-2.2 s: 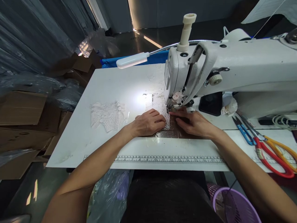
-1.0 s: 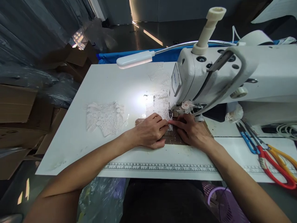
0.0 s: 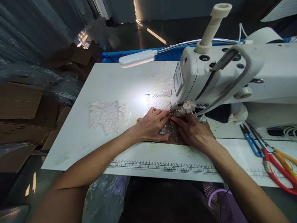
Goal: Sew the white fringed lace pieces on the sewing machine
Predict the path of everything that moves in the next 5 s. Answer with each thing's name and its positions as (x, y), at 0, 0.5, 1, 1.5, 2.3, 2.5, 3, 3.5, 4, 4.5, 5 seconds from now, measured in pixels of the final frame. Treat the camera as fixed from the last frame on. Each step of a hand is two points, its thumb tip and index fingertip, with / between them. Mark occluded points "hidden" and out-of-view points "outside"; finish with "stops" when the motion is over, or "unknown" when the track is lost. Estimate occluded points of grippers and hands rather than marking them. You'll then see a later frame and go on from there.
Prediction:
white fringed lace piece: (161, 103) (162, 101) (159, 93) (161, 99) stops
white fringed lace piece: (108, 116) (108, 116) (108, 116) (108, 117) (149, 136) (156, 148) (157, 141) (156, 186) (169, 134) (169, 131) (174, 131)
left hand: (170, 135)/(171, 119) (171, 135)/(171, 115) (170, 130)/(173, 111) (139, 127)/(133, 115) (174, 162)/(172, 159) (170, 149)/(174, 145) (158, 129)/(155, 131) (166, 179)/(169, 157) (151, 122)/(153, 113) unknown
right hand: (179, 127)/(172, 119) (184, 118)/(180, 115) (186, 130)/(182, 117) (185, 134)/(180, 120) (185, 133)/(181, 123) (185, 132)/(181, 121) (182, 135)/(178, 124) (176, 209)/(170, 202) (183, 133)/(182, 133) (189, 117)/(196, 126) (183, 128)/(183, 125)

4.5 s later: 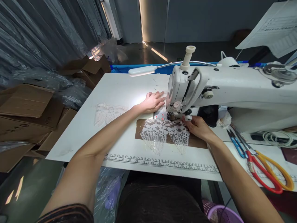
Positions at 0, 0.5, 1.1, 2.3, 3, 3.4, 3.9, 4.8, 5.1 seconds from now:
white fringed lace piece: (165, 132) (169, 132) (157, 132) (155, 133) (155, 131) (156, 131) (154, 132) (160, 130) (161, 129)
right hand: (181, 119)/(188, 128) (176, 128)/(177, 127) (173, 127)/(168, 123) (171, 131)/(165, 123) (171, 138)/(163, 134) (171, 139)/(162, 134) (171, 139)/(162, 134) (172, 134)/(165, 129) (172, 134)/(165, 129)

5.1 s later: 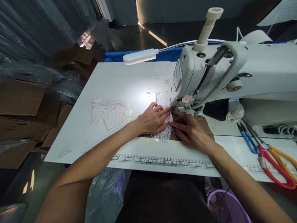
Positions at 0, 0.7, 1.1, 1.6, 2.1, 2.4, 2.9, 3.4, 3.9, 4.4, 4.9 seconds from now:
white fringed lace piece: (164, 125) (164, 119) (165, 115) (165, 111) (162, 115) (164, 112) (163, 112) (165, 114) (165, 112) stops
left hand: (168, 125)/(171, 115) (169, 125)/(170, 122) (168, 125)/(170, 119) (170, 121)/(170, 113) (165, 103)/(165, 98) (167, 127)/(168, 123) (168, 126)/(166, 128) (168, 121)/(169, 122) (169, 126)/(170, 127) (169, 127)/(170, 128) (169, 129)/(167, 130)
right hand: (176, 131)/(169, 125) (176, 131)/(169, 124) (176, 127)/(170, 120) (176, 124)/(170, 117) (180, 128)/(173, 117) (187, 128)/(179, 120) (172, 130)/(170, 127) (177, 127)/(170, 122) (179, 134)/(167, 131) (180, 123)/(172, 116) (181, 125)/(171, 120)

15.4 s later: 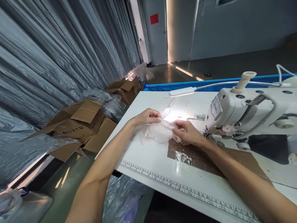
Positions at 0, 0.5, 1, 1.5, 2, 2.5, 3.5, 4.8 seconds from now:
white fringed lace piece: (160, 130) (171, 127) (174, 124) (188, 127) (190, 124) (193, 122) stops
white fringed lace piece: (146, 136) (146, 136) (146, 136) (146, 136) (146, 136) (148, 133) (203, 170) (219, 173)
left hand: (163, 122)/(159, 124) (174, 119)/(170, 120) (176, 112)/(170, 116) (190, 115)/(189, 114) (185, 130)/(187, 121) (153, 126)/(150, 129) (211, 177)/(218, 176) (202, 172)/(205, 162)
right hand: (172, 131)/(168, 129) (181, 125)/(177, 124) (185, 120)/(179, 115) (215, 163)/(203, 151) (221, 164)/(211, 160) (221, 164)/(211, 160) (214, 171)/(204, 175) (234, 167)/(231, 168)

